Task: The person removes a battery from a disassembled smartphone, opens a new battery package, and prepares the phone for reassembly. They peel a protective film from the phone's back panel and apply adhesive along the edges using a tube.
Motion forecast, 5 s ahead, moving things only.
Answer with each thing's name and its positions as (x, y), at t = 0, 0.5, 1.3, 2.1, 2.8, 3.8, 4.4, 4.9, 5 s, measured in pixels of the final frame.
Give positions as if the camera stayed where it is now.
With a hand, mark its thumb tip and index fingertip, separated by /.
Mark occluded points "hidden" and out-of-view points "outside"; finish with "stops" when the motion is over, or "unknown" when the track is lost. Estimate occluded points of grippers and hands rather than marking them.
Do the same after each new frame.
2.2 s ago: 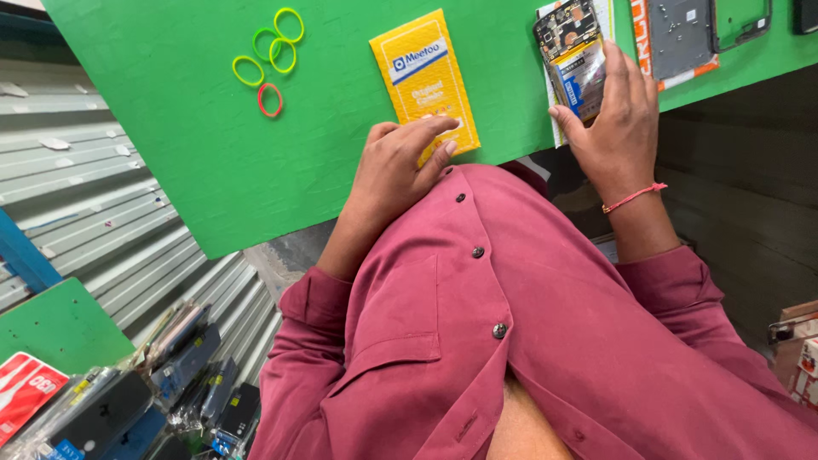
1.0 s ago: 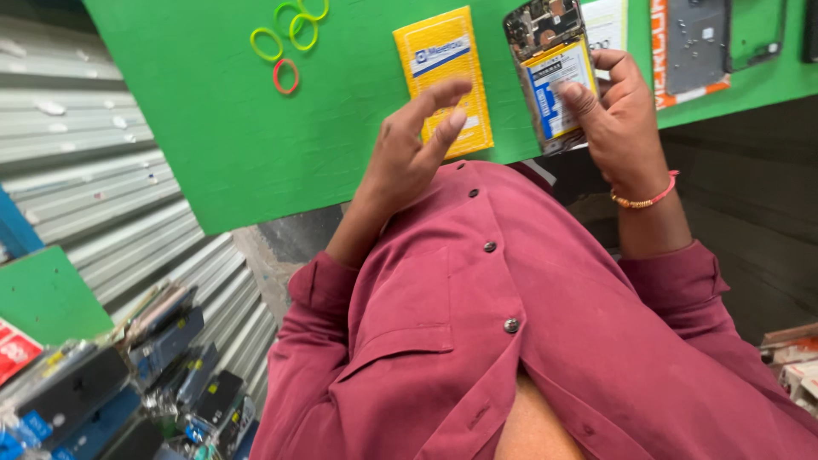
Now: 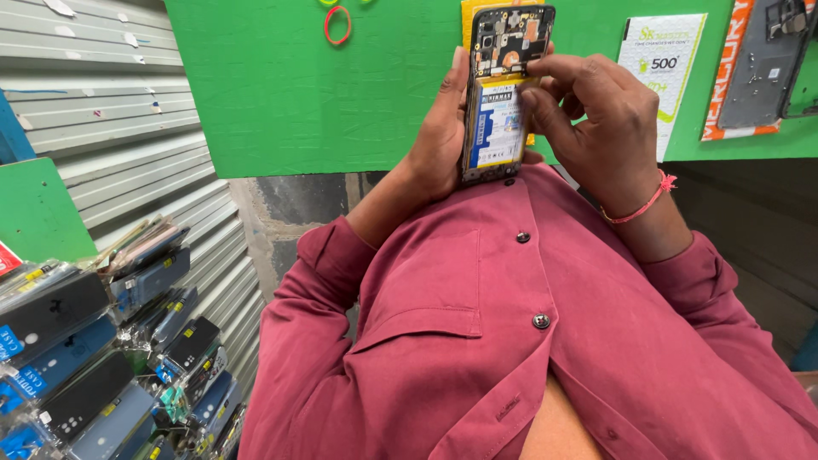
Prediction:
opened smartphone chassis: (504, 93) (497, 78) (421, 73) (468, 78) (476, 81) (517, 52) (476, 59) (468, 60) (466, 61)
white and blue phone battery with yellow edges: (497, 124) (495, 109) (433, 92) (474, 84) (481, 92) hidden (475, 71) (469, 71) (467, 70)
yellow Meetoo padded envelope: (496, 70) (496, 70) (542, 37) (604, 22) stops
left hand: (451, 57)/(534, 66) (456, 44)/(530, 61) (358, 46)/(442, 11) (478, 81)/(492, 27) (454, 70)/(498, 33) (511, 95)/(495, 24) (463, 27)/(492, 19) (436, 20)/(489, 39) (430, 19)/(485, 38)
right hand: (532, 92)/(541, 71) (521, 71)/(540, 55) (525, 80)/(554, 32) (503, 119)/(511, 96) (493, 133)/(495, 107) (507, 98)/(512, 37) (515, 85)/(527, 55) (493, 114)/(506, 108) (495, 111)/(507, 107)

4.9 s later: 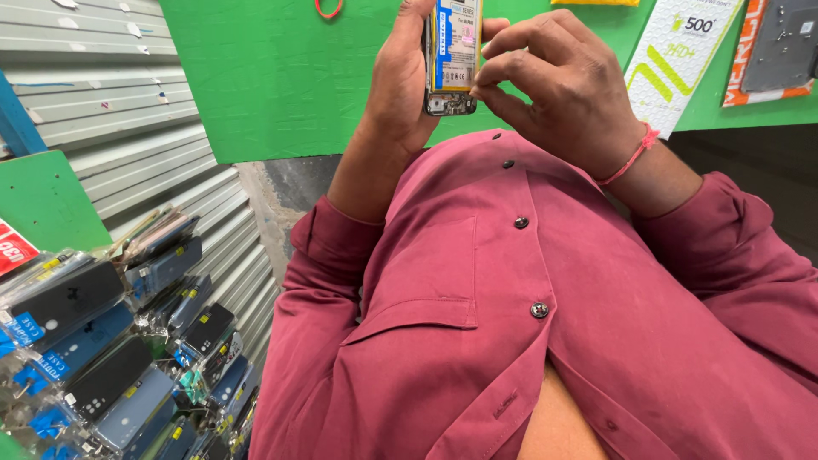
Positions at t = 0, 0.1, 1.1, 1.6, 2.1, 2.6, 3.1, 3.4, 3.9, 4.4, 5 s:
opened smartphone chassis: (454, 32) (451, 33) (484, 43) (465, 28) (465, 37) (483, 54) (484, 54) (484, 46) (489, 52) (460, 17) (483, 4)
white and blue phone battery with yellow edges: (455, 43) (452, 43) (488, 57) outside hidden hidden hidden hidden hidden outside outside
left hand: outside/(474, 6) outside/(470, 6) (465, 37)/outside (442, 25)/outside (429, 34)/outside (438, 52)/(490, 3) (447, 62)/(484, 1) (462, 55)/outside (463, 61)/(486, 2) outside outside
right hand: (481, 89)/(493, 83) (483, 86)/(493, 82) (509, 59)/(507, 52) outside outside (506, 35)/(515, 28) (498, 45)/(506, 28) (505, 48)/(500, 28) (497, 50)/(522, 33) (480, 79)/(509, 14) (470, 94)/(519, 0)

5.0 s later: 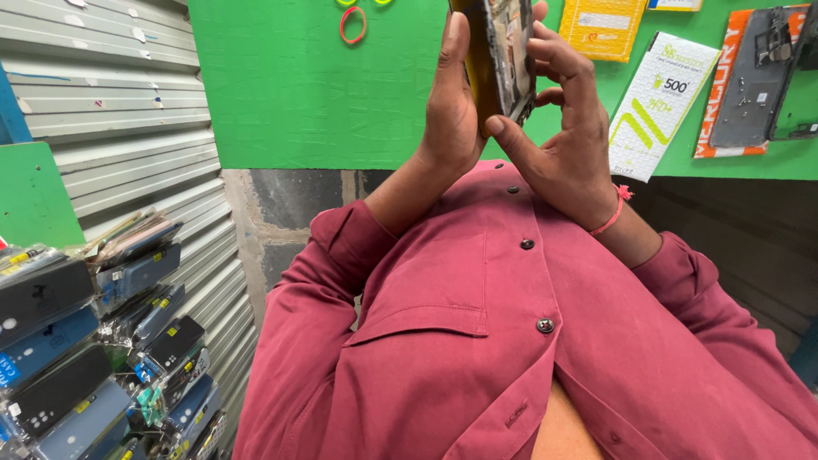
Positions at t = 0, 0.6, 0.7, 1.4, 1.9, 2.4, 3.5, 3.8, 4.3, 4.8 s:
opened smartphone chassis: (511, 51) (576, 35) (633, 25) outside outside stops
yellow-backed display panel with flex cable: (478, 57) (464, 43) (462, 51) (432, 79) (419, 65) (481, 83) (510, 80) (499, 101) (520, 111) (536, 114)
yellow Meetoo padded envelope: (601, 26) (601, 26) (601, 26) (601, 26) (574, 46) (540, 107) stops
small red sticker tab: hidden hidden hidden (428, 3) (463, 8) (503, 14) (544, 23) outside (567, 12) (565, 10)
left hand: (451, 23)/(515, 7) (426, 33)/outside (423, 35)/outside (390, 71)/(443, 26) (370, 54)/(425, 14) (444, 85)/(484, 40) (492, 108)/(501, 49) (478, 100)/(510, 52) (470, 87)/(541, 80) (484, 83)/(561, 82)
right hand: (487, 126)/(539, 52) (543, 116)/(603, 29) (586, 89)/(656, 8) unknown

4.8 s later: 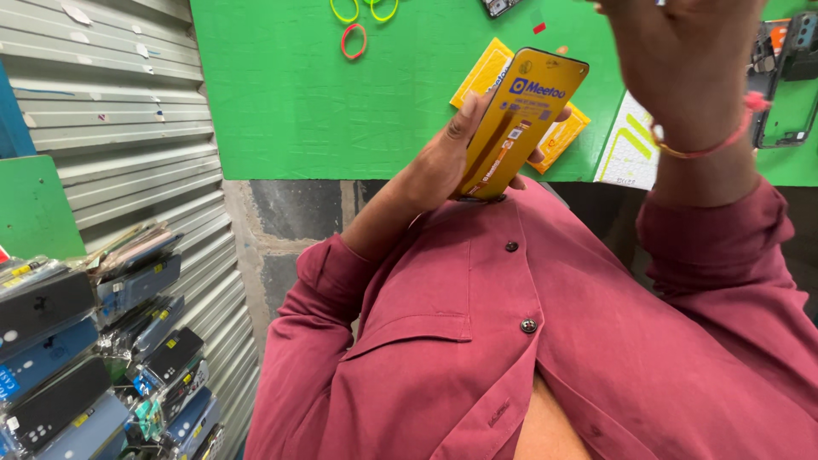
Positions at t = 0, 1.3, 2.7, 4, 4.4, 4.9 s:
yellow-backed display panel with flex cable: (518, 124) (501, 86) (465, 77) (444, 44) (477, 51) (483, 129)
small blue adhesive liner strip: hidden hidden hidden (489, 86) (581, 33) hidden
left hand: (467, 96)/(541, 93) (411, 73)/(511, 51) (408, 45)/(474, 31) (426, 72)/(414, 8) (408, 148)/(379, 34) (494, 106)/(496, 31)
right hand: (569, 18)/(581, 5) (469, 137)/(578, 2) (518, 77)/(518, 76) (476, 138)/(450, 139) (553, 60)/(519, 69) (540, 104)/(530, 109)

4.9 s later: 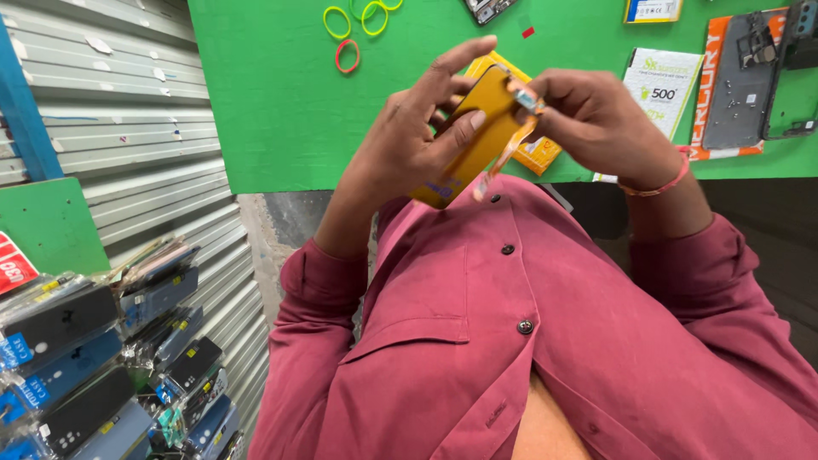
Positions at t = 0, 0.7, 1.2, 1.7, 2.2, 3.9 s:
yellow-backed display panel with flex cable: (470, 135) (466, 113) (469, 132) (463, 135) (464, 140) (443, 127)
left hand: (478, 113)/(475, 40) (445, 85)/(430, 49) (457, 74)/(456, 61) (445, 68)/(460, 50) (455, 74)/(466, 50) (428, 73)/(415, 31)
right hand: (526, 108)/(518, 113) (501, 106)/(496, 91) (503, 128)/(493, 118) (504, 80)/(522, 63) (486, 70)/(497, 57) (614, 12)/(627, 12)

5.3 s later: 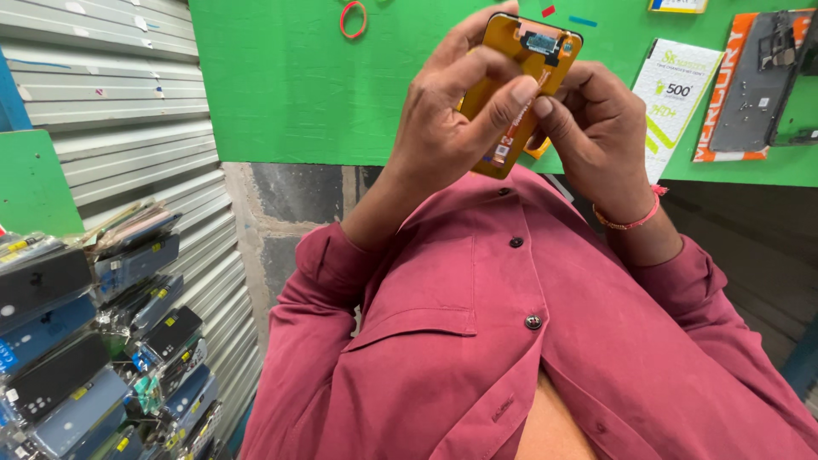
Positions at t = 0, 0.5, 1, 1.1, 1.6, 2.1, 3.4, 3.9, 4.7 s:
yellow-backed display panel with flex cable: (515, 96) (512, 116) (509, 122) (512, 123) (520, 126) (520, 127) (513, 134) (512, 136) (504, 121)
left hand: (530, 86)/(515, 81) (534, 134)/(523, 135) (526, 150)/(513, 155) (526, 152)/(513, 157) (531, 169)/(516, 171) (531, 171)/(511, 175) (551, 110)/(544, 106) (556, 114)/(541, 112) (518, 62)/(523, 63)
right hand: (540, 99)/(539, 89) (544, 115)/(536, 91) (541, 119)/(527, 94) (553, 114)/(532, 85) (554, 51)/(541, 70) (556, 64)/(543, 69) (582, 32)/(553, 53) (574, 78)/(552, 72) (552, 45)/(529, 45)

